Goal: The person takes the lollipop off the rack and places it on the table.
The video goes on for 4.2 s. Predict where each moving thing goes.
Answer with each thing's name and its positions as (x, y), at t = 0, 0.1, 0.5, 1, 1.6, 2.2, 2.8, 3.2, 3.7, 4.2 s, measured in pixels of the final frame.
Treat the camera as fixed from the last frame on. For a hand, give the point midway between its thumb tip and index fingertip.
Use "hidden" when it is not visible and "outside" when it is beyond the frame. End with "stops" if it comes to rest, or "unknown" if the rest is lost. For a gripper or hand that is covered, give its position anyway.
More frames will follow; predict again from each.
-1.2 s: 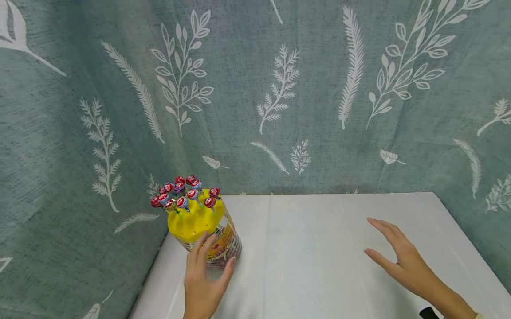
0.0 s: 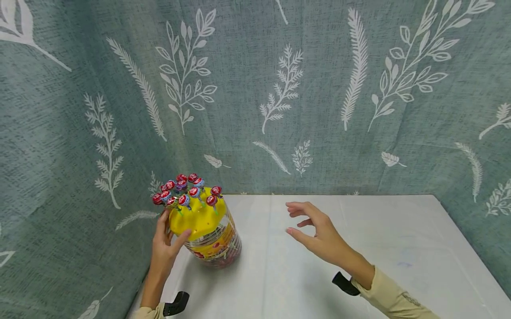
red lollipop with green stick: (212, 201) (212, 201) (212, 201) (212, 201) (211, 203) (221, 192) (239, 192) (247, 196) (255, 202) (257, 209)
right hand: (279, 218) (272, 216) (246, 213) (218, 209) (207, 203) (216, 194) (233, 194) (241, 199) (247, 205) (250, 211)

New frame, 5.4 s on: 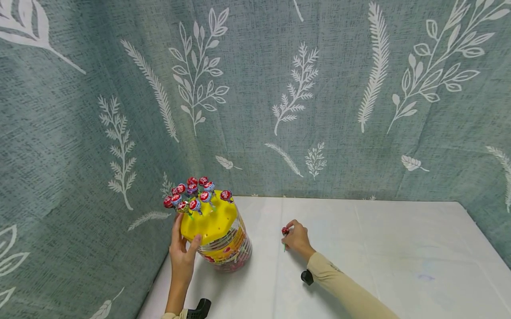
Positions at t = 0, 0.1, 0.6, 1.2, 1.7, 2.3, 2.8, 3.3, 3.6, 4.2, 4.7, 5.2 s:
purple lollipop with yellow stick: (226, 196) (226, 196) (226, 196) (226, 196) (226, 196) (226, 196) (226, 196) (226, 196) (225, 195) (227, 194) (229, 186) (242, 188)
right hand: (277, 232) (278, 233) (278, 234) (276, 225) (266, 214) (248, 205) (233, 199) (221, 197) (220, 197) (221, 194) (223, 187) (235, 189)

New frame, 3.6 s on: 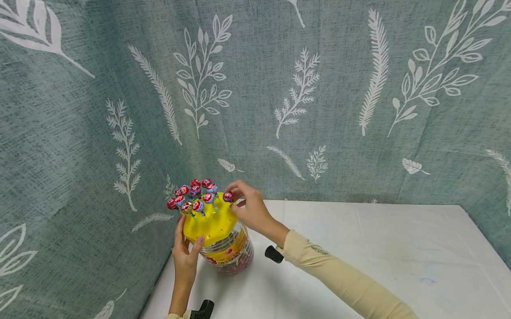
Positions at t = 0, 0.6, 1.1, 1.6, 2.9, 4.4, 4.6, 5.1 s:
purple lollipop with yellow stick: (228, 197) (229, 195) (232, 187) (244, 189) (278, 209) (298, 228) (297, 230) (300, 235)
right hand: (223, 198) (223, 195) (226, 188) (238, 190) (270, 209) (289, 228) (289, 231) (292, 235)

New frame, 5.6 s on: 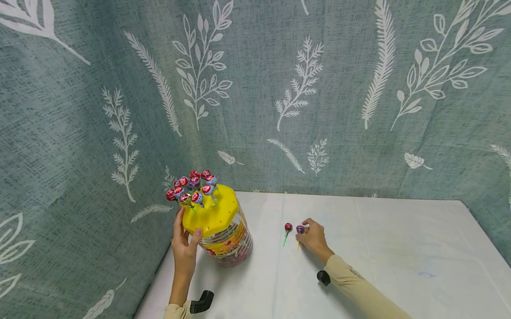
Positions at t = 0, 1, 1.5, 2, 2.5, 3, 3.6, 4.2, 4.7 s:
blue lollipop with green stick: (208, 190) (208, 190) (208, 190) (208, 190) (208, 190) (208, 190) (209, 190) (212, 187) (221, 178)
right hand: (292, 230) (280, 206) (270, 197) (256, 189) (241, 186) (222, 188) (204, 192) (206, 188) (216, 180)

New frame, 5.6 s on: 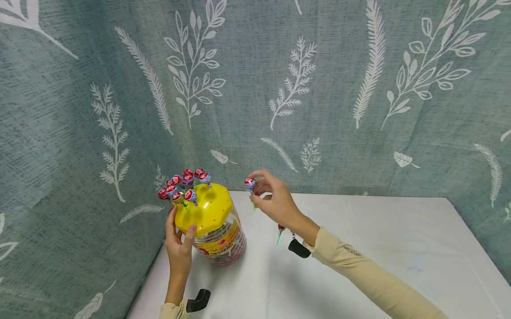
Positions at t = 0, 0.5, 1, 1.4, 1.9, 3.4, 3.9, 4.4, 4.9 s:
blue lollipop with green stick: (250, 184) (270, 191) (284, 199) (294, 207) (303, 216) (306, 229) stops
right hand: (243, 187) (262, 194) (276, 201) (285, 208) (294, 217) (300, 231) (300, 226) (295, 214) (279, 200)

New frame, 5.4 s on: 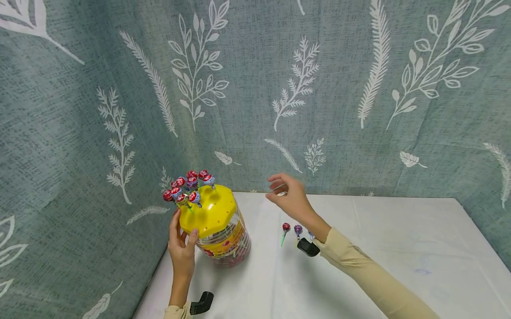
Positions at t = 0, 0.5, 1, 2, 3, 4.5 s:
blue lollipop with yellow stick: (209, 180) (209, 180) (209, 180) (210, 179) (248, 175) (312, 203)
right hand: (260, 188) (236, 181) (212, 179) (207, 178) (240, 176) (304, 204)

